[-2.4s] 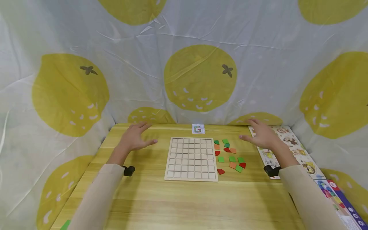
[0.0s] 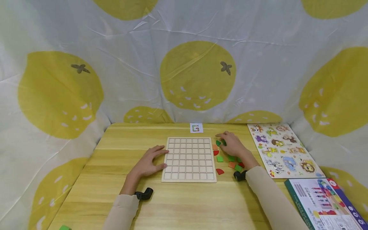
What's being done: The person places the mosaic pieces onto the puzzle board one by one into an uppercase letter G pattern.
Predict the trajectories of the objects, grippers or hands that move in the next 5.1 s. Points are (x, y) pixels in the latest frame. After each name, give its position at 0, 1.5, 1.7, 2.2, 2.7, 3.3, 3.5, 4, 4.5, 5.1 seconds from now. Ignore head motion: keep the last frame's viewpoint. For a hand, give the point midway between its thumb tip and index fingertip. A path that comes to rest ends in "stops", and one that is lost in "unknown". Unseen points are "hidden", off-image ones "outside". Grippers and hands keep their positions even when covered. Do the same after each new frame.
dark green quarter-circle tile: (218, 142) (214, 143) (207, 144) (192, 142) (182, 144) (176, 145) stops
right hand: (214, 142) (209, 145) (203, 146) (187, 145) (177, 146) (172, 146) (172, 146) (173, 147) (176, 146) (198, 143)

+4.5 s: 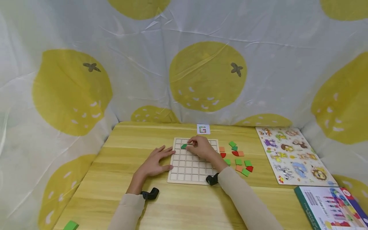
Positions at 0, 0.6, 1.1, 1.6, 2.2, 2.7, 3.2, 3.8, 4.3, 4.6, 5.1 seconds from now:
light green square tile: (232, 144) (232, 144) (233, 143) (233, 143) (232, 144) (233, 143) (232, 143) (221, 142) (205, 143) (199, 145) (191, 146)
right hand: (183, 146) (205, 145) (221, 143) (229, 144) (230, 145) (231, 144) (229, 143) (218, 144) (202, 144) (195, 145) (188, 146)

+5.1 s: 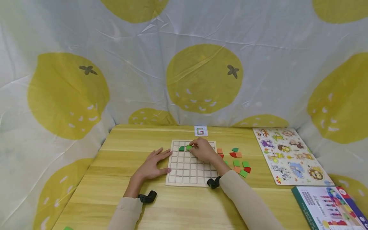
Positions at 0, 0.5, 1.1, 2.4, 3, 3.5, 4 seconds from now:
right hand: (185, 148) (184, 148) (184, 149) (215, 150) (219, 150) stops

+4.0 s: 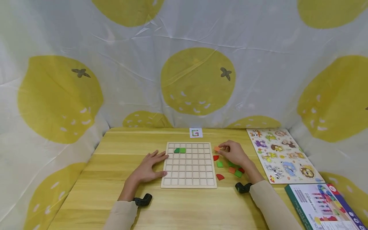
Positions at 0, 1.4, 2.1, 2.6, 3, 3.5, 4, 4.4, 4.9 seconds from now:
orange square tile: (217, 149) (192, 150) (189, 150) stops
right hand: (215, 151) (189, 151) (186, 151) (186, 151) (192, 149) (206, 149) (224, 148) (230, 149) (228, 150)

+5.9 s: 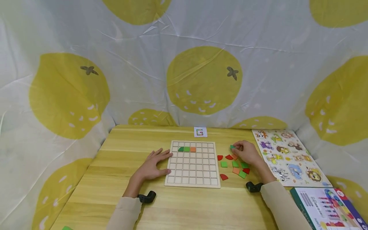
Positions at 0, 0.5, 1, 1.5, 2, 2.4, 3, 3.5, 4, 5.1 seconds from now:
dark green quarter-circle tile: (232, 147) (227, 146) (219, 145) (209, 146) (202, 147) (200, 149) stops
right hand: (229, 149) (224, 147) (217, 147) (206, 148) (198, 149) (196, 150) (195, 151) (197, 150) (209, 150) (233, 160)

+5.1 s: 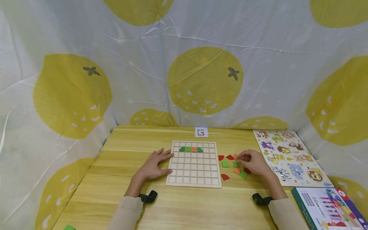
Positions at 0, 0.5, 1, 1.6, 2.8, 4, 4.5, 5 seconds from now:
light green square tile: (236, 164) (237, 163) (238, 162) (236, 158) (208, 151) (183, 153) stops
right hand: (234, 160) (235, 162) (235, 163) (234, 160) (205, 154) (179, 155) stops

